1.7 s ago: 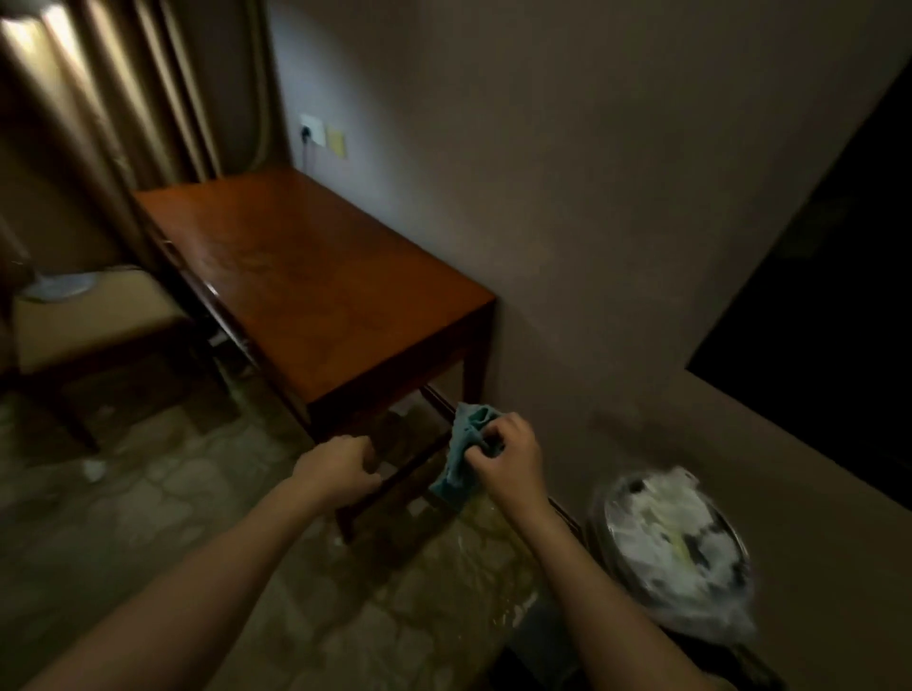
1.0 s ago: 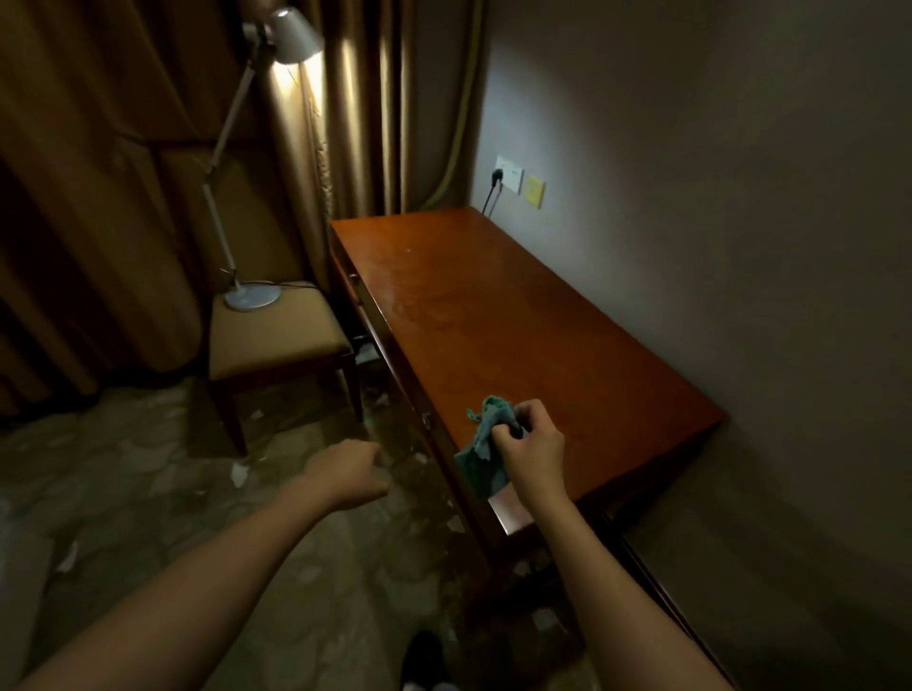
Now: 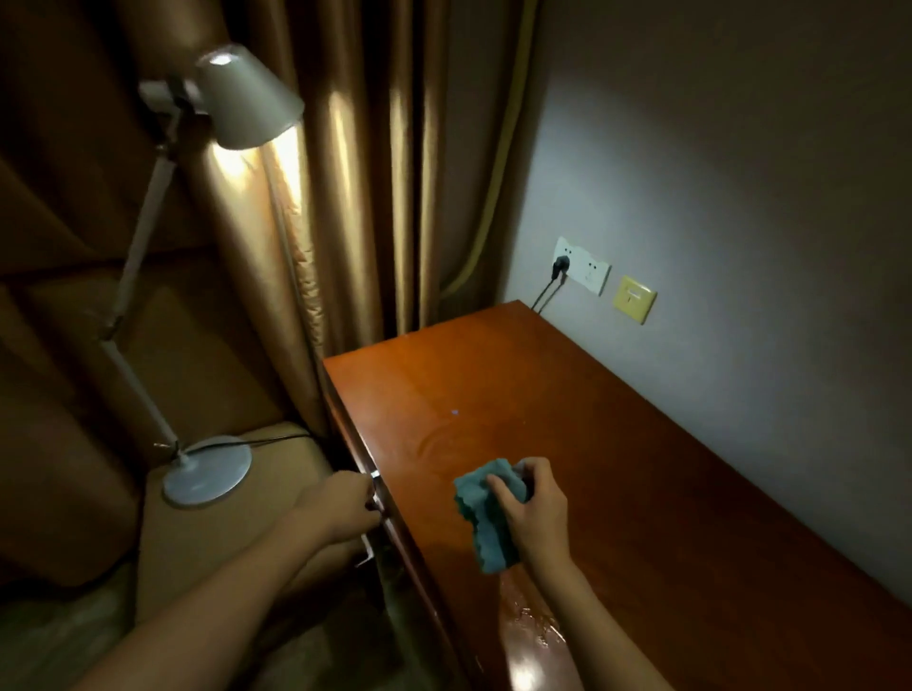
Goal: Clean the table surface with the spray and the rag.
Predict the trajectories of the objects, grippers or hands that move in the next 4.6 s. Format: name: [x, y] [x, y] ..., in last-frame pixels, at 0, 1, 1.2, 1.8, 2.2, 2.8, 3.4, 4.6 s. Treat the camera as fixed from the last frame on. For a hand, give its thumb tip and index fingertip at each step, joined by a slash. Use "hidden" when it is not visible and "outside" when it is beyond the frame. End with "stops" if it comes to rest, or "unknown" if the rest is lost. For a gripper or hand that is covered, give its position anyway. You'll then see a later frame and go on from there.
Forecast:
teal cleaning rag: [492, 513] [479, 335] [485, 352] [488, 347] [493, 332] [521, 317] [509, 330] [440, 342]
left hand: [378, 504]/[368, 503] [442, 347]/[441, 335] [446, 347]/[444, 327] [463, 322]/[462, 312] [463, 326]/[462, 320] [455, 316]/[449, 322] [446, 333]/[441, 321] [381, 353]/[363, 340]
right hand: [487, 476]/[506, 471] [479, 318]/[490, 322] [473, 353]/[480, 355] [481, 347]/[491, 343] [476, 319]/[484, 320] [503, 308]/[514, 299] [494, 318]/[511, 310] [421, 332]/[434, 317]

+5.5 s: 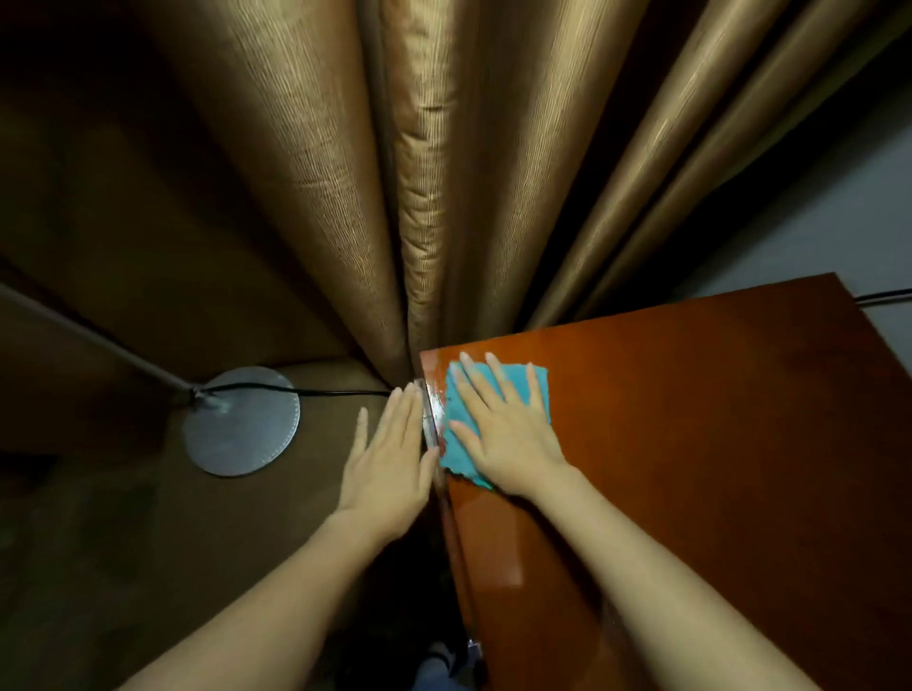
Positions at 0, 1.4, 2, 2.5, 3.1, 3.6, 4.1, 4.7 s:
teal cleaning rag: [496, 423] [695, 502] [797, 501] [803, 502] [867, 472] [826, 435] [867, 441] [854, 460]
left hand: [434, 439]/[412, 378] [514, 512]/[508, 442] [610, 494]/[592, 428] [673, 431]/[654, 372] [732, 386]/[714, 329] [749, 376]/[742, 326] [753, 382]/[745, 332] [764, 427]/[768, 378]
right hand: [456, 417]/[460, 372] [664, 474]/[702, 439] [773, 463]/[817, 438] [783, 477]/[785, 425] [844, 443]/[858, 404] [797, 404]/[816, 367] [847, 404]/[890, 384] [833, 425]/[878, 404]

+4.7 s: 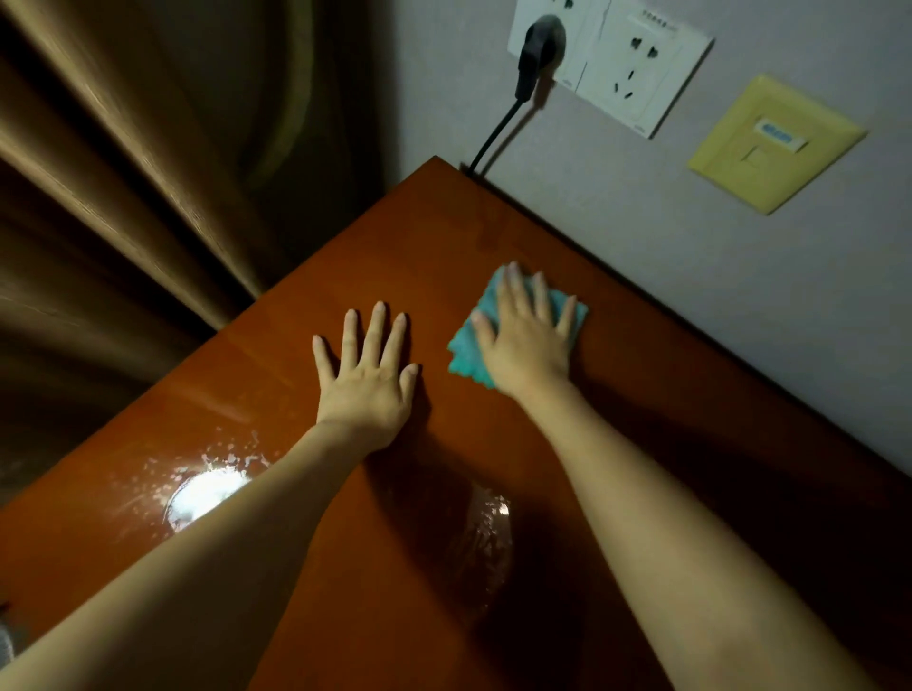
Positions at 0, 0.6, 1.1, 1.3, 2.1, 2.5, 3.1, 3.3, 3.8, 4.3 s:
teal cleaning rag: [514, 328] [551, 377] [612, 484] [497, 513] outside [397, 664] outside outside outside outside
left hand: [415, 354]/[399, 303] [423, 434]/[413, 376] [404, 532]/[389, 449] [392, 591]/[387, 495] outside/[265, 645] outside outside outside outside [571, 682]/[560, 596]
right hand: [480, 309]/[508, 265] [518, 351]/[555, 314] [581, 452]/[622, 412] [455, 486]/[493, 427] outside [345, 645]/[403, 574] outside outside/[556, 682] outside/[670, 684] outside/[767, 657]

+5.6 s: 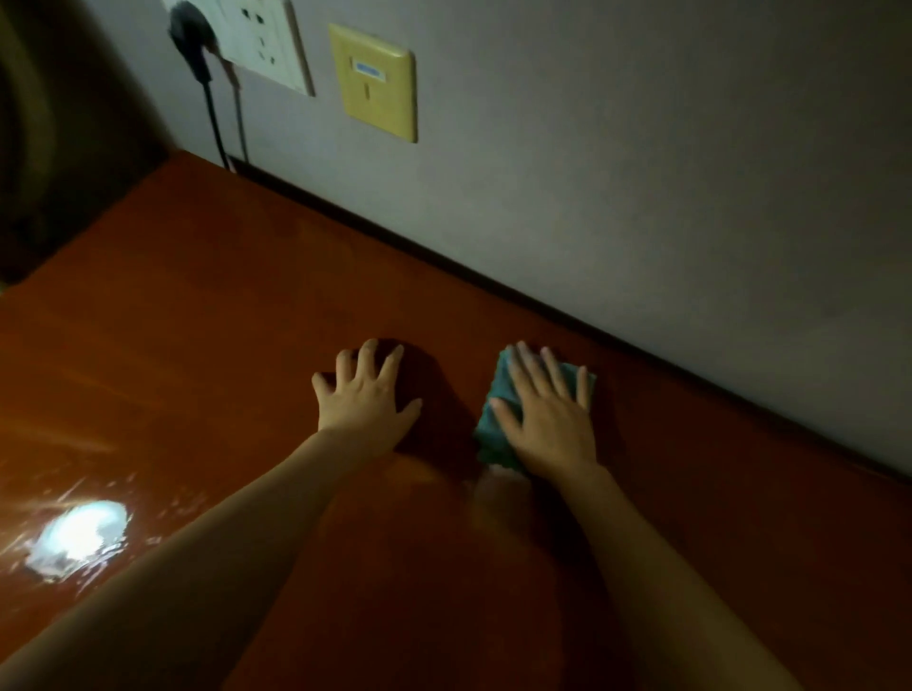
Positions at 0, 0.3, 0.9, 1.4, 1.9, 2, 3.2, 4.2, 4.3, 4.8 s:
teal cleaning rag: [533, 409] [523, 338] [600, 374] [650, 452] [526, 514] [577, 561] outside outside outside outside
left hand: [421, 392]/[397, 333] [440, 391]/[420, 334] [503, 422]/[493, 361] [478, 444]/[471, 381] [447, 501]/[444, 433] [446, 509]/[441, 438] outside/[389, 616] outside outside outside
right hand: [497, 395]/[512, 343] [491, 314]/[521, 283] [576, 343]/[608, 317] [618, 424]/[645, 386] [482, 494]/[507, 433] [535, 544]/[557, 473] [445, 663]/[491, 595] outside outside outside

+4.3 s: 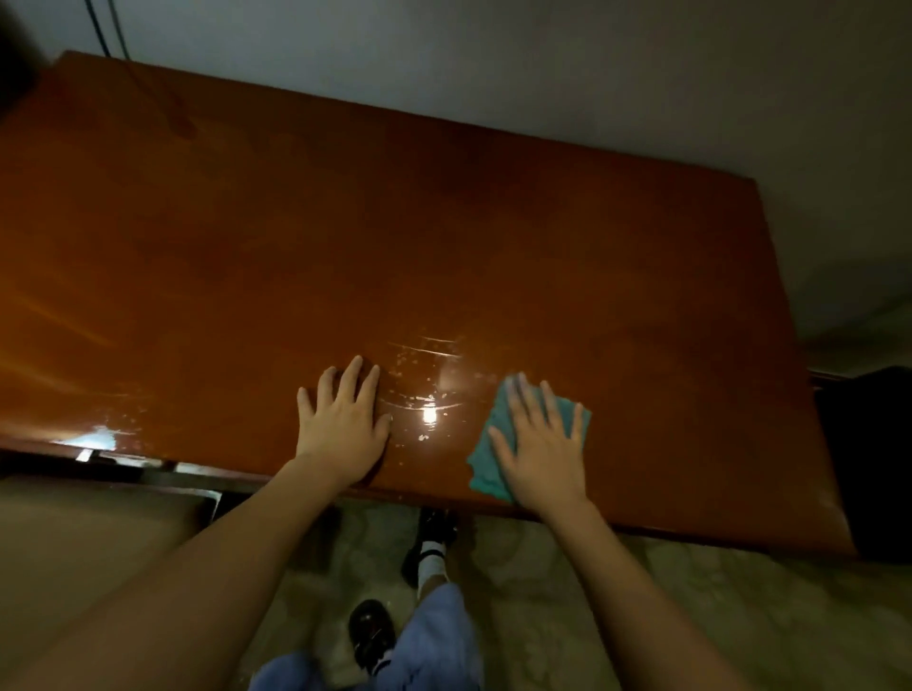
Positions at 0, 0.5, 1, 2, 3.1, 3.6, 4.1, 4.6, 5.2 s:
teal cleaning rag: [527, 440] [540, 456] [533, 336] [619, 258] [546, 180] [642, 174] [706, 220] [654, 256] [628, 299]
left hand: [393, 402]/[375, 353] [439, 371]/[429, 329] [475, 315]/[471, 279] [508, 237]/[505, 209] [507, 189]/[502, 162] [541, 187]/[531, 156] [589, 206]/[581, 175] [589, 235]/[588, 203] [578, 288]/[580, 254]
right hand: [490, 422]/[515, 372] [499, 439]/[511, 402] [499, 319]/[518, 282] [592, 243]/[605, 219] [519, 165]/[525, 140] [622, 154]/[641, 140] [686, 200]/[697, 183] [623, 243]/[626, 216] [596, 278]/[616, 247]

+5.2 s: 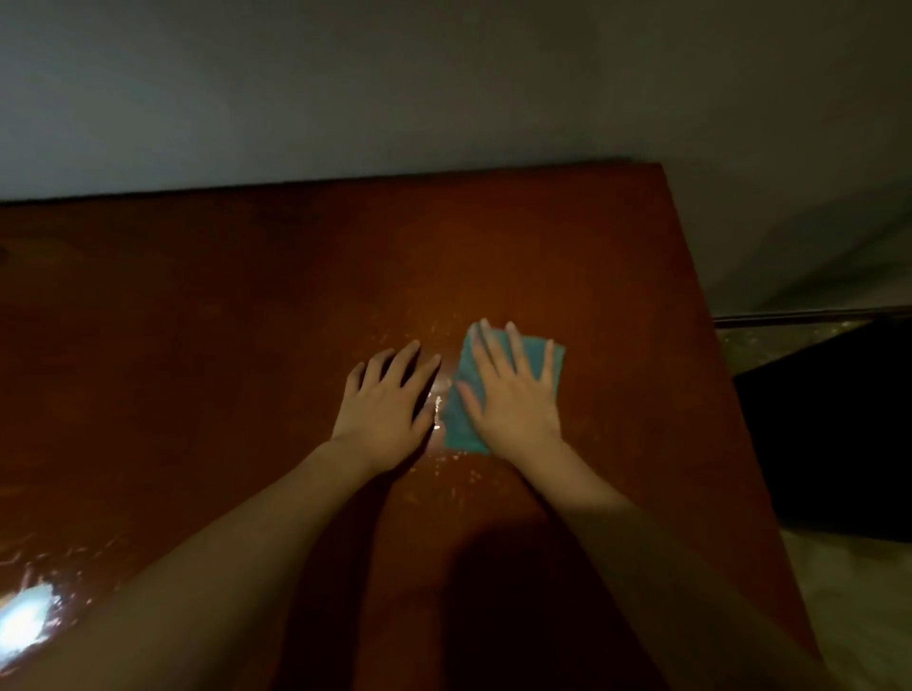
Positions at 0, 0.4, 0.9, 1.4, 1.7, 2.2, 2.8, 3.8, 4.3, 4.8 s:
teal cleaning rag: [503, 389] [594, 420] [581, 610] [513, 617] [674, 647] [638, 522] [626, 375] [663, 272] [621, 203] [684, 340]
left hand: [437, 393]/[436, 342] [430, 454]/[431, 397] [395, 549]/[401, 482] [417, 604]/[415, 533] [524, 553]/[525, 487] [571, 408]/[563, 358] [574, 360]/[568, 314] [559, 276]/[554, 240] [559, 275]/[556, 237] [576, 343]/[570, 297]
right hand: [458, 374]/[479, 321] [560, 393]/[595, 352] [534, 600]/[543, 526] [459, 601]/[488, 516] [631, 626]/[647, 540] [594, 505]/[594, 447] [586, 357]/[594, 314] [628, 261]/[633, 219] [587, 189]/[601, 153] [655, 322]/[666, 281]

